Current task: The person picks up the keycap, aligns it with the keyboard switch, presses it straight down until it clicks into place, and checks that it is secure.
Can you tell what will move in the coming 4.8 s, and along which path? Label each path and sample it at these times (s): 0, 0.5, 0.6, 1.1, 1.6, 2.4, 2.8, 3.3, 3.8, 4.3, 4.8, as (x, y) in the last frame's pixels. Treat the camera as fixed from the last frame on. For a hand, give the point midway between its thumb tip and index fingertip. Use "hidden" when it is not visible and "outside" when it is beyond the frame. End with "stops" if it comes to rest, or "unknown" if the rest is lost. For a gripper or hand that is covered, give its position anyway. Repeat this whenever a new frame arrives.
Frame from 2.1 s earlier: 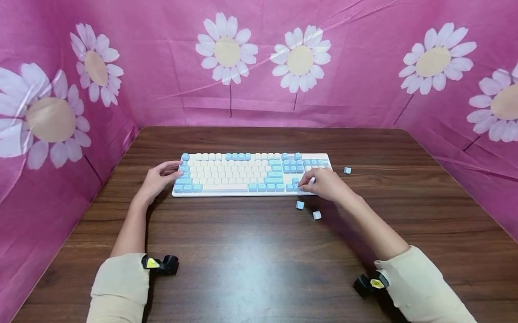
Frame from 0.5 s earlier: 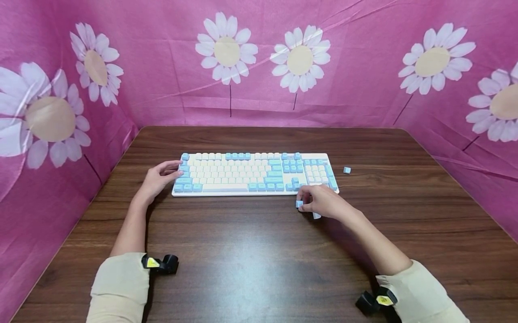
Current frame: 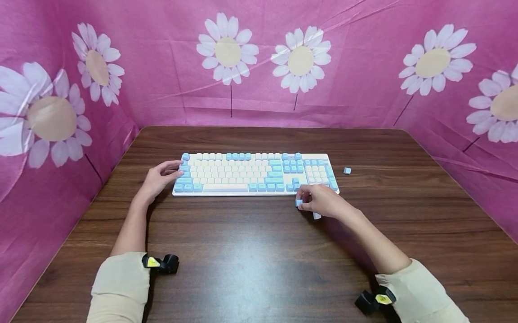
light blue keycap: (299, 203) (298, 201) (298, 200) (297, 194) (299, 187) (298, 179) (296, 172) (295, 164) (293, 158) stops
right hand: (305, 206) (303, 204) (303, 204) (303, 197) (304, 189) (303, 180) (303, 172) (302, 164) (299, 158) (298, 155) (295, 155)

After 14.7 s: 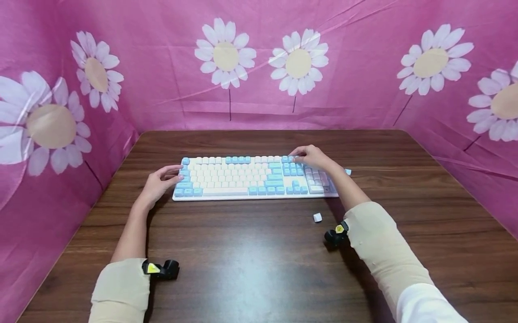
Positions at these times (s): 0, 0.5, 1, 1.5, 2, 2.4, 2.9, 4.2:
right hand: (297, 158) (297, 157) (301, 157) (310, 171) (316, 188) (322, 195) (323, 213) (321, 218)

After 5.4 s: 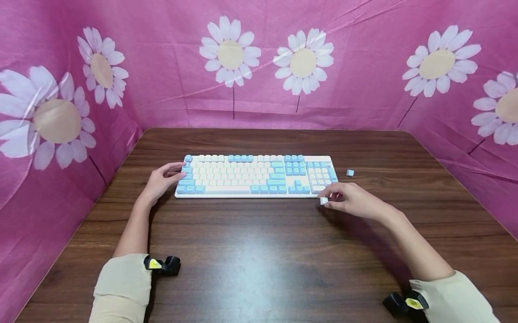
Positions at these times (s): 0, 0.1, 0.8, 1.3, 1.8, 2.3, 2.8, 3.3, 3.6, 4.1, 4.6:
white keycap: (324, 200) (325, 198) (328, 188) stops
right hand: (329, 203) (330, 200) (334, 190) stops

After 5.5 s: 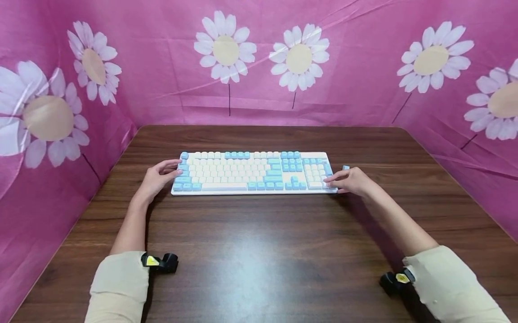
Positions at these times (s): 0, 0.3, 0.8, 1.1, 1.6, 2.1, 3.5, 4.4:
right hand: (333, 184) (334, 184) (335, 186) (336, 186) (345, 177) (358, 162) (353, 169) (353, 169)

